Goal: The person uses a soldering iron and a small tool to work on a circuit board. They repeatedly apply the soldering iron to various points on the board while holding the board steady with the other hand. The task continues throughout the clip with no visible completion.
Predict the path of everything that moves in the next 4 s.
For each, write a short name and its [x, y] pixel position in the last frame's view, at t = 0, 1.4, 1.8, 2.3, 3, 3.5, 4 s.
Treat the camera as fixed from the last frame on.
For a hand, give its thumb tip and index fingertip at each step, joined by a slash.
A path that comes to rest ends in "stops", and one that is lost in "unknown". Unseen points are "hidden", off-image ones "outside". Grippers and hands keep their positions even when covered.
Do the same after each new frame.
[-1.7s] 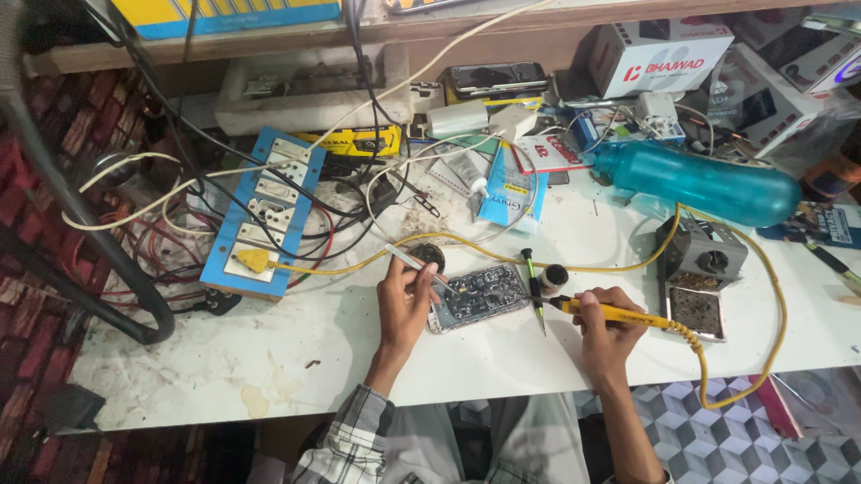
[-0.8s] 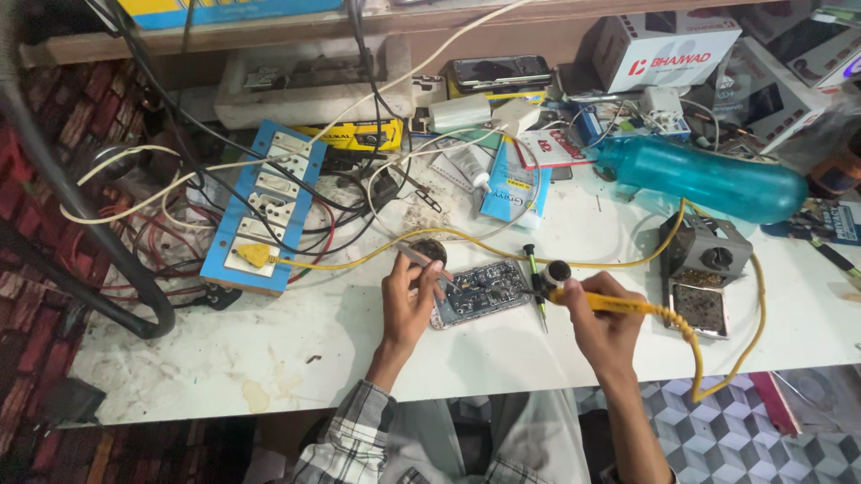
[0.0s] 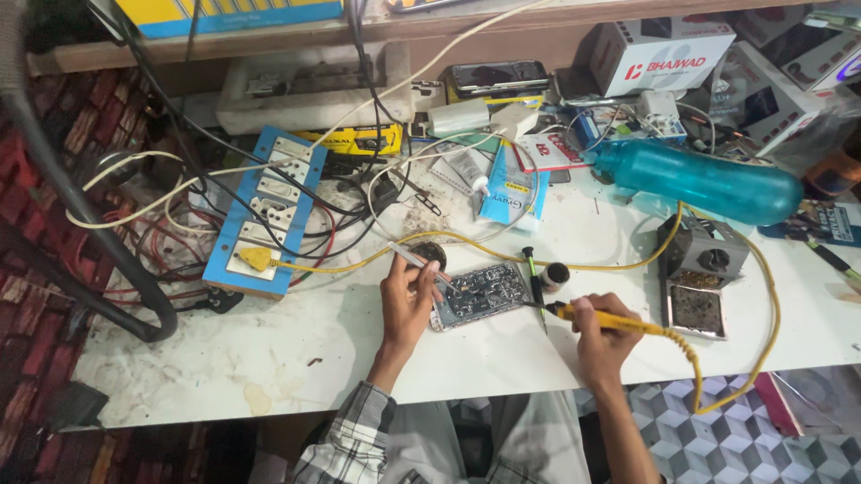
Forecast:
yellow soldering iron: [597, 319] [593, 335] [596, 334] [595, 334] [587, 338] [607, 330] [602, 328]
left hand: [435, 265]/[428, 253] [436, 261]/[428, 254] [436, 261]/[428, 256] [436, 261]/[428, 260] [435, 263]/[426, 253] [433, 264]/[430, 262] [435, 268]/[441, 267]
right hand: [582, 301]/[577, 308] [576, 313]/[576, 321] [580, 311]/[580, 323] [580, 312]/[579, 322] [571, 316]/[572, 326] [601, 310]/[595, 321] [594, 306]/[587, 318]

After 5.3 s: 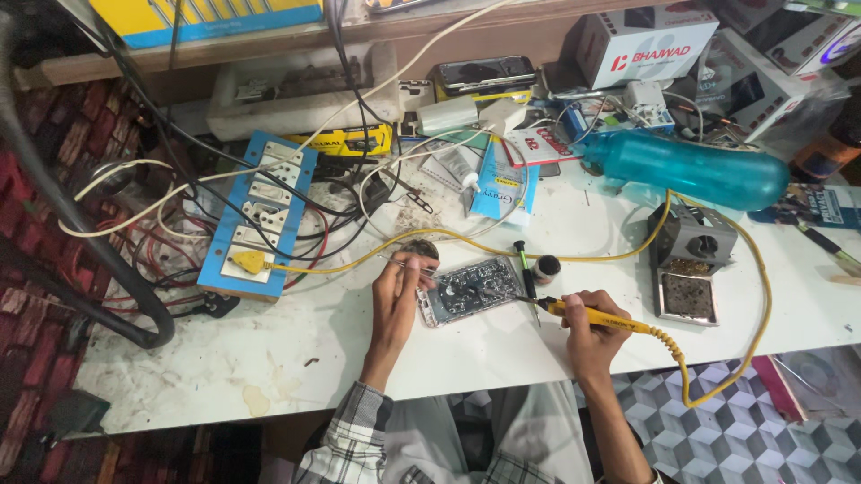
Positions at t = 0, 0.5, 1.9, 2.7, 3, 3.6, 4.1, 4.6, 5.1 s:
yellow soldering iron: [587, 316] [591, 318] [587, 310] [584, 312] [582, 312] [583, 313] [591, 311] [595, 309] [610, 306]
left hand: [413, 260]/[428, 265] [403, 258]/[416, 265] [413, 268]/[424, 267] [417, 278]/[418, 284] [420, 281]/[421, 285] [408, 279]/[412, 278] [403, 269]/[408, 271] [397, 265]/[408, 270] [396, 263]/[400, 261]
right hand: [573, 296]/[569, 304] [581, 297]/[578, 311] [574, 292]/[570, 304] [570, 294]/[566, 305] [569, 295]/[565, 304] [571, 296]/[567, 307] [582, 292]/[576, 302] [586, 291]/[581, 300] [603, 287]/[598, 299]

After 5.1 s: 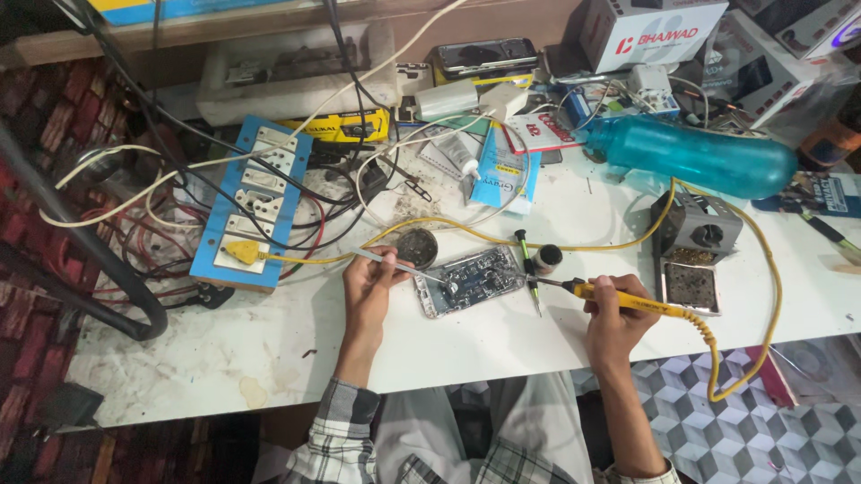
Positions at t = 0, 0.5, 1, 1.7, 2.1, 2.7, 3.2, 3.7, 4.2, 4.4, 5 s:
yellow soldering iron: [609, 297] [614, 296] [611, 302] [616, 307] [615, 315] [589, 293] [602, 297] [613, 298] stops
metal tweezers: [400, 266] [414, 258] [418, 263] [415, 249] stops
left hand: [391, 253]/[396, 251] [407, 244]/[409, 238] [418, 252]/[421, 250] [413, 238]/[415, 236] stops
right hand: [603, 277]/[597, 290] [605, 277]/[599, 289] [603, 284]/[598, 297] [608, 288]/[605, 302] [610, 299]/[606, 312] [577, 276]/[571, 286] [593, 278]/[588, 286] [607, 277]/[602, 288] stops

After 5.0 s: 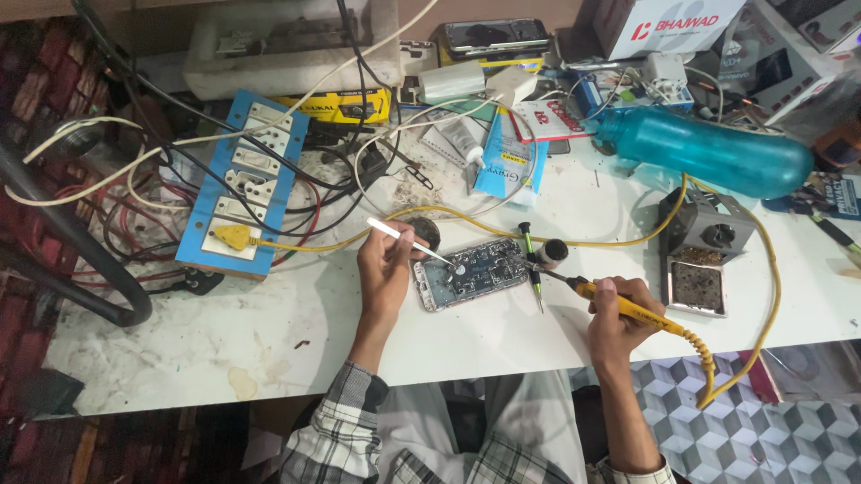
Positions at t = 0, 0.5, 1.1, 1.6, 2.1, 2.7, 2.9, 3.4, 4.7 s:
yellow soldering iron: [612, 301] [611, 301] [616, 300] [610, 302] [612, 303] [624, 301] [618, 298] [618, 299] [630, 291]
right hand: [607, 279]/[602, 292] [605, 279]/[600, 294] [613, 279]/[606, 293] [606, 283]/[601, 294] [607, 281]/[602, 298] [620, 280]/[613, 294] [616, 278]/[610, 293] [615, 279]/[610, 296] [626, 272]/[624, 296]

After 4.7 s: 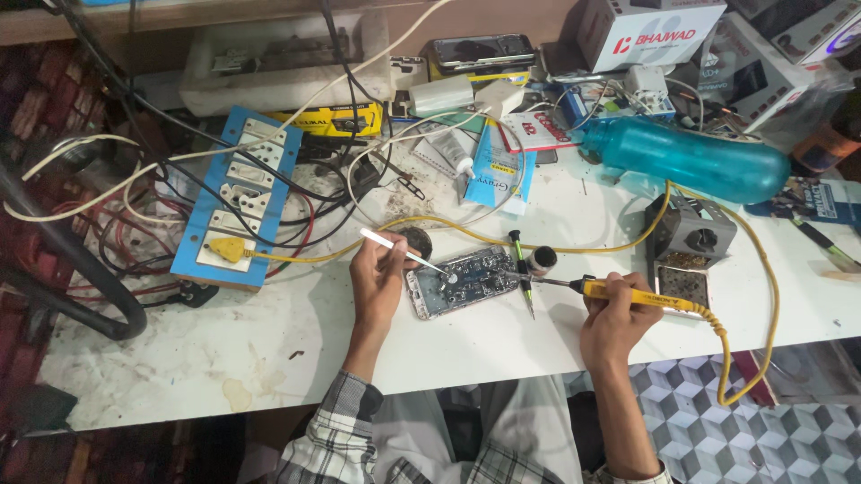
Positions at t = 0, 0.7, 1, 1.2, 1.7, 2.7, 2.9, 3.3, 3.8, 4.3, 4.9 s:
yellow soldering iron: [619, 293] [571, 296] [571, 298] [571, 298] [567, 300] [573, 299] [570, 299] [579, 294] stops
right hand: [614, 275]/[613, 298] [562, 277]/[555, 297] [561, 278]/[554, 295] [560, 278]/[554, 297] [556, 281]/[550, 296] [562, 280]/[555, 294] [557, 280]/[552, 295] [571, 276]/[561, 292] [564, 275]/[556, 289] stops

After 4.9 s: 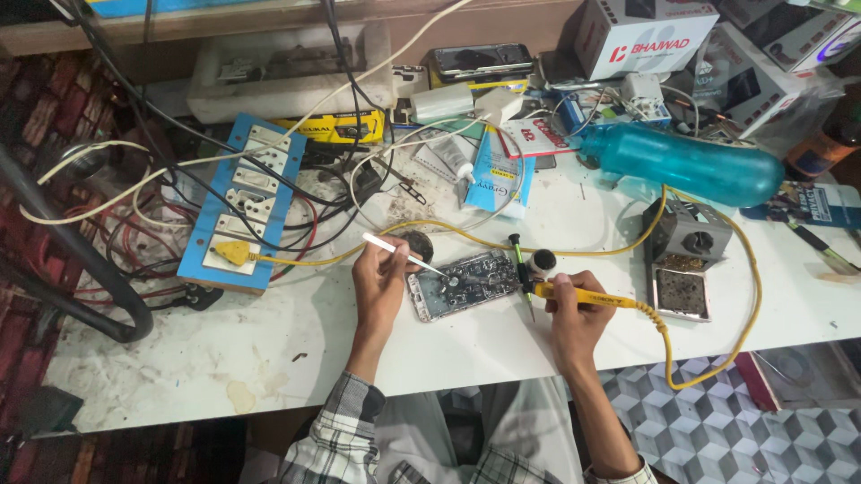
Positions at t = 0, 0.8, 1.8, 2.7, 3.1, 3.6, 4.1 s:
yellow soldering iron: [572, 294] [569, 295] [615, 284] [604, 298] [591, 304] [569, 294] [569, 295]
right hand: [561, 275]/[554, 291] [558, 277]/[552, 291] [613, 263]/[604, 286] [599, 277]/[592, 292] [584, 285]/[578, 296] [555, 279]/[550, 288] [556, 276]/[552, 288]

